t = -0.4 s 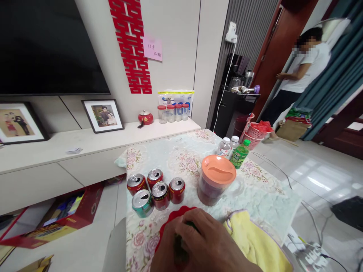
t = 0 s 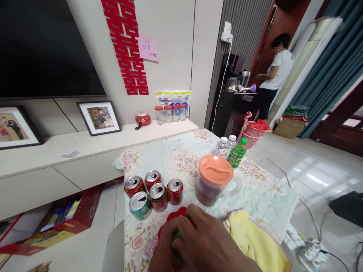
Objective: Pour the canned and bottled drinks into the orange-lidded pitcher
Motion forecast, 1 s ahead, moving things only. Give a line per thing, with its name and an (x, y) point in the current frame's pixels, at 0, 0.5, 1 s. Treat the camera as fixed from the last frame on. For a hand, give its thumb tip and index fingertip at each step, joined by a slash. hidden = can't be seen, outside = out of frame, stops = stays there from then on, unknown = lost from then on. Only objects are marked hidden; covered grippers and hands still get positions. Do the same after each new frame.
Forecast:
green plastic drink bottle: (178, 251) (181, 242) (180, 241)
green bottle cap: (178, 234) (205, 233) (243, 196)
left hand: (184, 243)/(185, 232) (190, 248)/(182, 219) (186, 244)/(175, 220)
right hand: (184, 243)/(181, 236) (201, 223)/(188, 225) (232, 187)/(235, 193)

